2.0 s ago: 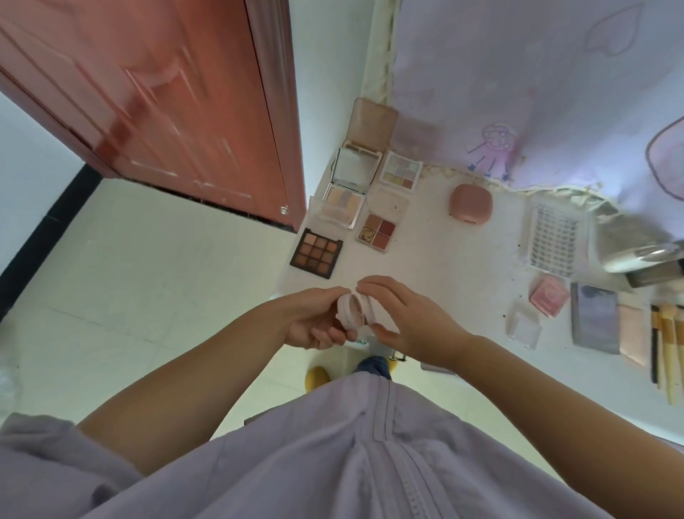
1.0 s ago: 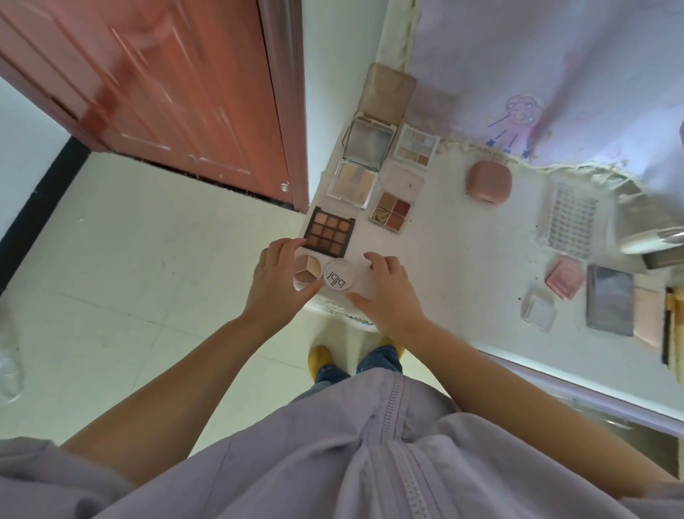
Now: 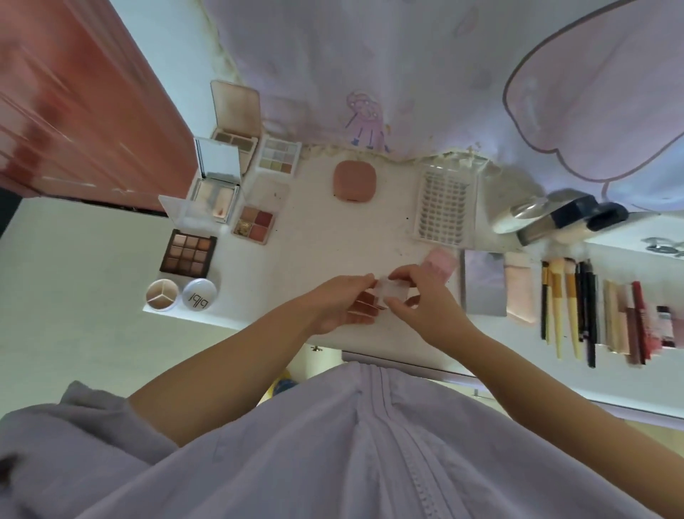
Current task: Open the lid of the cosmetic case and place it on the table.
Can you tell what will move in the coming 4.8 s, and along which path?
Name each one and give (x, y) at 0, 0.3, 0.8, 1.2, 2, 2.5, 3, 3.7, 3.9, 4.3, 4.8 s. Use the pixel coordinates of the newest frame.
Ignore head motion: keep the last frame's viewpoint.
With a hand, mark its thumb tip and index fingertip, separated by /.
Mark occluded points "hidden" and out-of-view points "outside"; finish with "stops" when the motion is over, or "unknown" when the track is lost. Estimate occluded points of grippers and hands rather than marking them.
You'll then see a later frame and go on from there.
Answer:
small clear square case of white powder: (391, 290) (328, 298) (245, 270) (228, 269) stops
pink two-tone blush case: (439, 263) (439, 263) (439, 263) (439, 263) (429, 270) (347, 274) (281, 292) (250, 274) (247, 273) (252, 265) (252, 265)
left hand: (375, 276)/(385, 290) (318, 282)/(335, 277) (238, 282)/(244, 276) (243, 291)/(246, 285) (398, 267)/(406, 267) (336, 251)/(366, 267) (263, 285)/(285, 295) (231, 287)/(234, 286) (242, 292)/(244, 291) (337, 201)/(341, 199) (328, 169)/(360, 180)
right hand: (385, 296)/(388, 277) (352, 261)/(342, 272) (263, 239)/(259, 237) (262, 241)/(260, 237) (421, 273)/(436, 258) (347, 270)/(350, 254) (297, 261)/(294, 265) (268, 246)/(272, 246) (260, 241)/(274, 232) (356, 198)/(359, 170) (343, 195)/(354, 173)

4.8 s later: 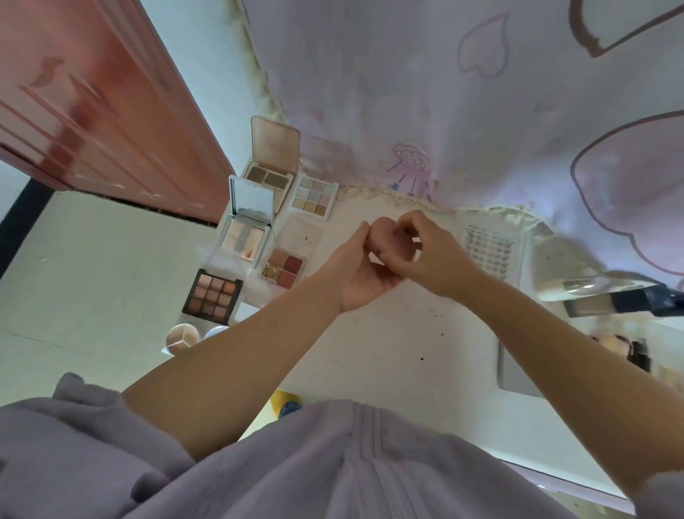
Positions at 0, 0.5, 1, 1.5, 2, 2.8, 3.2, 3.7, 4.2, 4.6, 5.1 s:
dusty pink cushion compact: (389, 240) (379, 231) (362, 206) stops
false eyelash tray: (489, 251) (489, 251) (489, 251) (489, 251) (462, 260) (418, 292) (384, 291) (380, 285) stops
clear plastic eyelash tray lid: (492, 249) (492, 249) (492, 249) (492, 249) (461, 258) (360, 266) (291, 257) stops
silver rectangular powder compact: (517, 372) (517, 372) (517, 372) (517, 372) (517, 372) (517, 372) (517, 372) (517, 372) (527, 357) (521, 352) (483, 379)
left hand: (367, 225)/(400, 238) (350, 221)/(388, 234) (351, 211)/(359, 207) (435, 252)/(439, 251) (481, 269)/(433, 237) (362, 262)/(369, 263) (303, 250)/(301, 228) (302, 236)/(297, 205) (480, 333)/(487, 311) (496, 327)/(487, 301) (448, 343)/(457, 355)
right hand: (381, 257)/(394, 232) (418, 184)/(407, 191) (387, 177)/(388, 174) (503, 235)/(492, 230) (485, 263)/(469, 253) (451, 279)/(425, 270) (418, 291)/(403, 271) (413, 286)/(420, 274) (520, 350)/(525, 338) (491, 363)/(505, 343) (475, 400)/(485, 374)

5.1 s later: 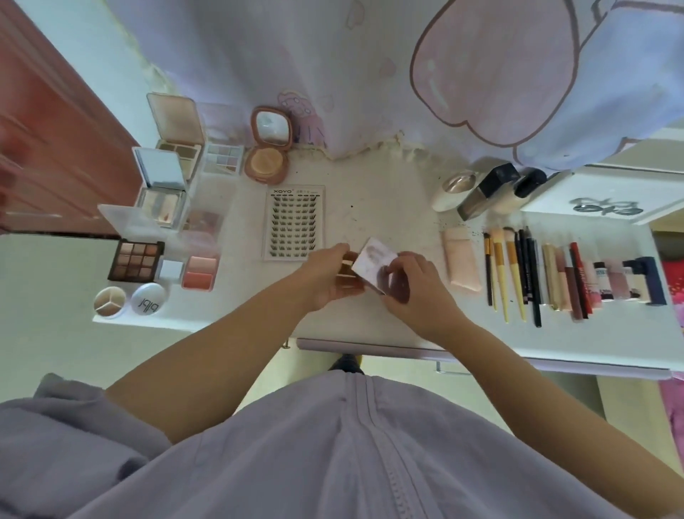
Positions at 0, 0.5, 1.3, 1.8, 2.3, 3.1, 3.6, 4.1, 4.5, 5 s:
silver rectangular powder compact: (379, 268) (300, 311) (261, 305) (233, 307) (237, 297) (255, 292) (266, 289) stops
white cosmetic bottle: (450, 195) (450, 195) (450, 195) (450, 195) (450, 195) (443, 196) (400, 197) (375, 229) (360, 240) (360, 223)
shiny silver and white bottle cap: (460, 183) (460, 183) (460, 183) (460, 183) (460, 183) (438, 186) (423, 188) (400, 223) (392, 205) (399, 176)
left hand: (354, 252)/(365, 263) (302, 281)/(319, 281) (260, 287)/(280, 280) (200, 303)/(235, 300) (219, 318)/(239, 321) (434, 203)/(433, 192) (411, 206)/(406, 193) (393, 240)/(380, 233) (378, 218)/(383, 226) (373, 198)/(380, 220)
right hand: (385, 294)/(389, 271) (318, 290)/(319, 291) (282, 284)/(279, 284) (255, 264)/(259, 269) (247, 260)/(250, 247) (463, 187)/(454, 173) (421, 153)/(423, 181) (391, 203)/(392, 229) (398, 195)/(376, 190) (399, 186)/(391, 173)

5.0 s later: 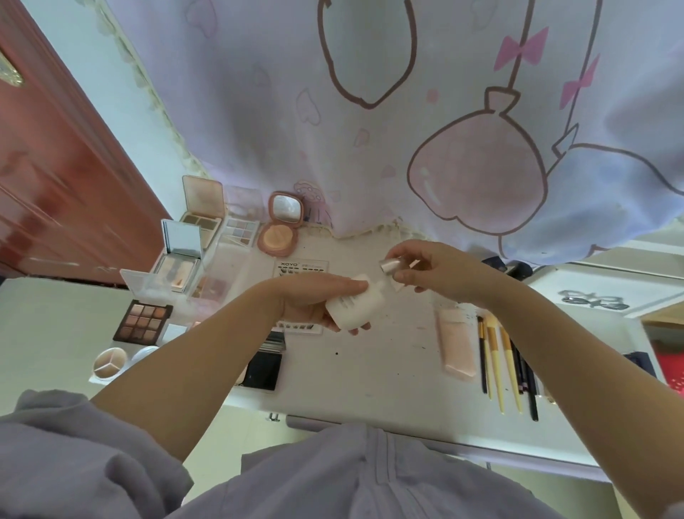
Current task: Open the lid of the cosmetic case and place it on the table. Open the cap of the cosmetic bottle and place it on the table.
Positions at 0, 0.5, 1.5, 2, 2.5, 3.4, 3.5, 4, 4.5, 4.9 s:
white cosmetic bottle: (356, 305) (315, 220) (314, 229) stops
shiny silver and white bottle cap: (392, 268) (354, 239) (336, 241) stops
peach cosmetic tube: (456, 345) (456, 345) (455, 342) (419, 342) (388, 334) (352, 299) (355, 290) (361, 244) (356, 245) (356, 245)
small peach tube cap: (451, 315) hidden hidden hidden (413, 309) (422, 279) (414, 278) (383, 249) (381, 243) (381, 243)
left hand: (369, 284)/(375, 302) (318, 225)/(314, 227) (418, 322)/(420, 336) (428, 346)/(426, 344) (400, 325)/(390, 324) (354, 291)/(359, 292) (356, 285)/(361, 278) (353, 243)/(351, 239) (404, 262)/(403, 245) (476, 298)/(471, 288)
right hand: (392, 275)/(385, 263) (352, 240)/(352, 240) (457, 319)/(457, 313) (414, 314)/(416, 335) (405, 294)/(414, 314) (424, 278)/(413, 270) (415, 276)/(410, 266) (387, 246)/(386, 246) (435, 240)/(427, 241) (477, 272)/(483, 260)

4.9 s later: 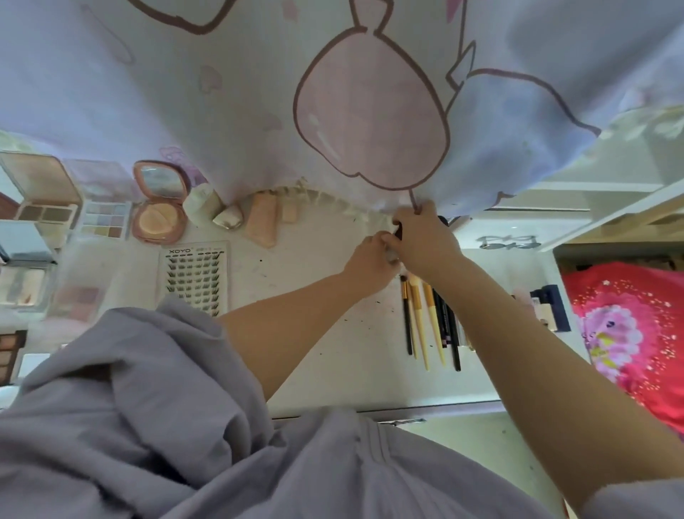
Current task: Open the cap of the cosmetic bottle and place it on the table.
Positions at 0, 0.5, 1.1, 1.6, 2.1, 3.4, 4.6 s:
brown square foundation pump bottle: (392, 249) (321, 278) (270, 261) (315, 201) (313, 200) (305, 193) (305, 193)
black square bottle cap: (401, 231) (352, 268) (357, 261) (350, 209) (338, 207) stops
beige foundation bottle: (418, 244) (418, 244) (418, 244) (418, 244) (418, 244) (325, 251) (295, 275)
black round cap with applicator wand: (435, 228) (435, 228) (435, 228) (435, 228) (435, 228) (352, 235) (336, 251)
left hand: (395, 260)/(391, 248) (343, 289)/(336, 278) (286, 266)/(278, 261) (326, 202)/(305, 210) (319, 209)/(295, 192) (336, 261)/(333, 251) (317, 261)/(304, 276)
right hand: (391, 234)/(398, 218) (331, 273)/(353, 282) (348, 261)/(352, 255) (345, 216)/(354, 201) (336, 221)/(348, 208) (339, 207)/(361, 238) (334, 185)/(354, 246)

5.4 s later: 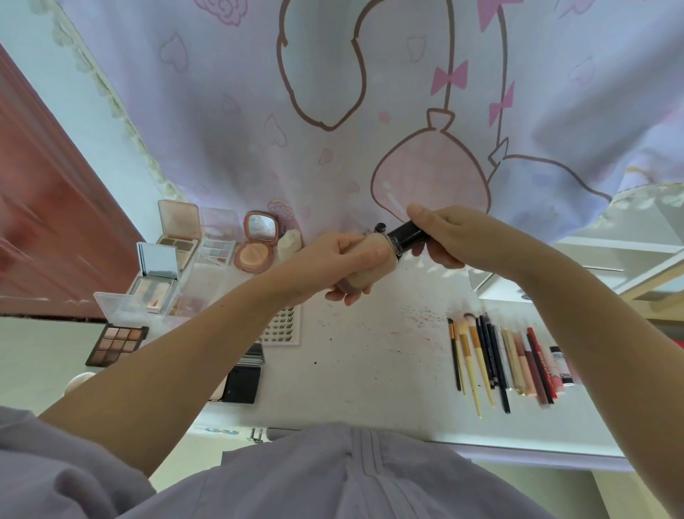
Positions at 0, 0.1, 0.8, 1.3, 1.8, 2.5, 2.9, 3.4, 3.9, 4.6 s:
beige foundation bottle: (367, 265) (362, 266) (349, 266) (332, 266) (337, 278) (353, 267) stops
black round cap with applicator wand: (407, 235) (402, 240) (392, 237) (408, 231) (441, 253) (378, 272) stops
small black makeup brush with gold ferrule: (454, 354) (454, 354) (454, 354) (454, 354) (454, 354) (454, 354) (454, 354) (454, 354) (458, 350) (385, 345)
thin yellow makeup brush: (461, 360) (461, 360) (461, 360) (461, 360) (461, 360) (461, 360) (461, 360) (461, 360) (464, 341) (419, 348)
left hand: (389, 249)/(388, 263) (388, 250)/(388, 263) (374, 249)/(373, 263) (353, 247)/(356, 262) (352, 272)/(353, 271) (361, 266)/(349, 256) (355, 281)/(337, 268) (450, 340)/(439, 340) (447, 340)/(429, 338) (374, 345)/(364, 343)
right hand: (404, 211)/(412, 254) (401, 233)/(401, 247) (395, 238)/(386, 232) (402, 237)/(396, 235) (438, 258)/(430, 250) (376, 280)/(376, 269) (391, 293)/(399, 272) (476, 347)/(468, 344) (456, 354)/(457, 360) (414, 365)/(427, 374)

